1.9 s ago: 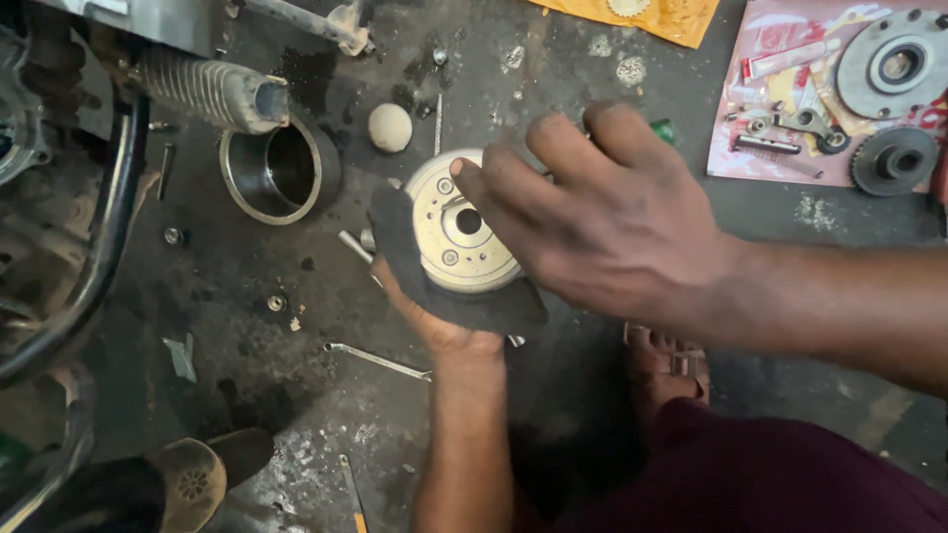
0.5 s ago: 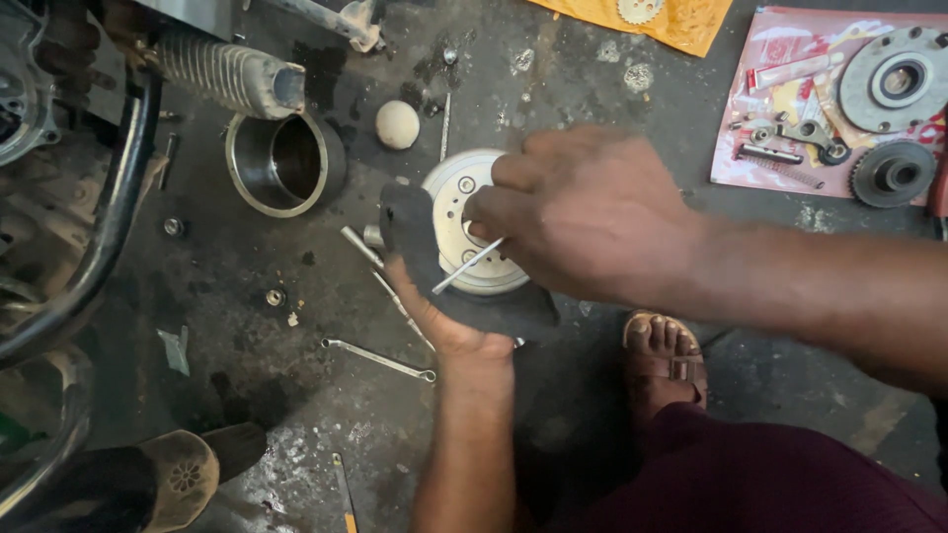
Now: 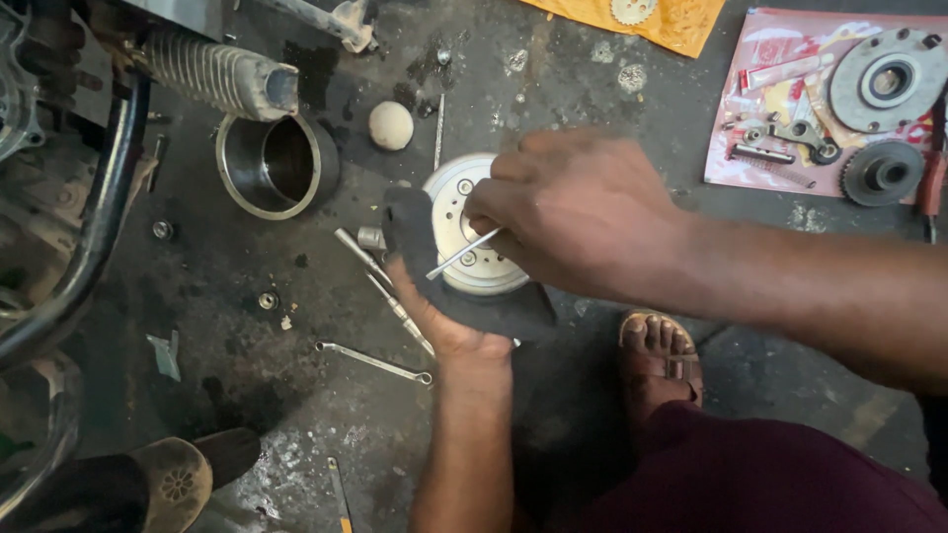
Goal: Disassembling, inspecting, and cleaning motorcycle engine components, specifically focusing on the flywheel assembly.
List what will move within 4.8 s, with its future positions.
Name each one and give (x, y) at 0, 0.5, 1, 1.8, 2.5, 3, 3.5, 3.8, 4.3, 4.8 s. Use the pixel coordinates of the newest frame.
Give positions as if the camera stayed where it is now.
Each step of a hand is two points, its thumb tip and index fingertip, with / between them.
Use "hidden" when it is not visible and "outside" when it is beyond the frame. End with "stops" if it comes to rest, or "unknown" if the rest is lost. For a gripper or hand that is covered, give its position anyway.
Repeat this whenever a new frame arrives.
silver flywheel: (474, 225) (492, 220) (475, 177) hidden hidden hidden (510, 219) (516, 205) (496, 197) hidden
dark grey cloth: (441, 296) (443, 287) (460, 253) (510, 191) (507, 195) (505, 200) (468, 225) (470, 218) (441, 192) (434, 186)
green-handled screwdriver: (495, 232) (543, 229) (584, 226) (796, 85) (868, 98) (809, 118) (829, 135) (625, 170) (542, 196) hidden
left hand: (400, 229)/(447, 185) (409, 223)/(464, 186) (513, 272)/(487, 258) (523, 221)/(507, 203) (522, 220)/(503, 209) (519, 223)/(499, 213) (451, 218)/(484, 188) (442, 218)/(477, 190) (447, 220)/(446, 192) (452, 219)/(436, 189)
right hand: (492, 231)/(487, 209) (572, 153)/(566, 142) (601, 134)/(543, 154) (783, 112)/(781, 110) (830, 101)/(822, 79) (800, 110)/(805, 105) (814, 93)/(795, 71) (663, 194)/(630, 165) (591, 226)/(554, 199) (537, 242)/(506, 188)

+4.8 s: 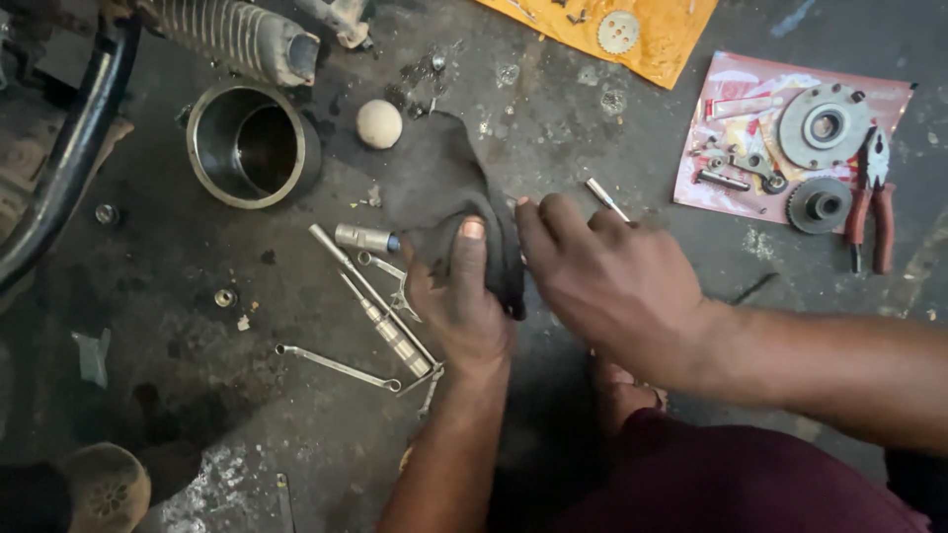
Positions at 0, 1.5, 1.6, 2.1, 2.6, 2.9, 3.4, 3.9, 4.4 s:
silver flywheel: hidden (454, 217) (439, 223) (475, 235) (392, 234) (356, 261) (326, 261) (325, 271) (309, 288)
dark grey cloth: (452, 195) (404, 250) (371, 278) (377, 306) (356, 354) (336, 380) (292, 373) (298, 383) (308, 401)
green-handled screwdriver: hidden (586, 171) (605, 185) (593, 172) (600, 273) (557, 290) (469, 438) (459, 453) (461, 408)
left hand: (470, 231)/(450, 199) (373, 246)/(398, 199) (348, 266)/(379, 183) (420, 263)/(430, 197) (285, 376)/(344, 246) (281, 424)/(334, 272) (308, 419)/(356, 286) (312, 410)/(338, 269) (293, 440)/(324, 287)
right hand: (555, 260)/(529, 204) (636, 212)/(598, 179) (638, 216)/(606, 181) (524, 316)/(451, 79) (659, 320)/(584, 230) (611, 317)/(555, 295) (435, 367)/(337, 329) (435, 418)/(327, 350) (425, 406)/(329, 334)

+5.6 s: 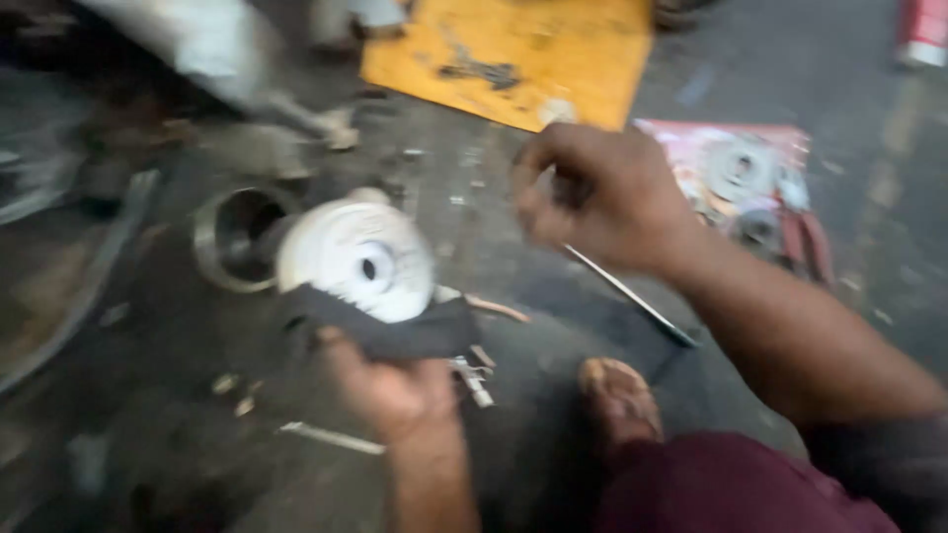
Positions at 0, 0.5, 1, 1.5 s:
silver flywheel: (357, 262) (442, 252) stops
dark grey cloth: (378, 329) (425, 287) stops
green-handled screwdriver: (547, 178) (711, 208) (690, 196) (680, 196)
left hand: (322, 328)/(340, 270) (412, 286)/(416, 259) (412, 285)/(418, 260) (417, 287)/(422, 267)
right hand: (535, 200)/(541, 178) (693, 204)/(699, 204) (672, 207)/(667, 198) (667, 203)/(669, 195)

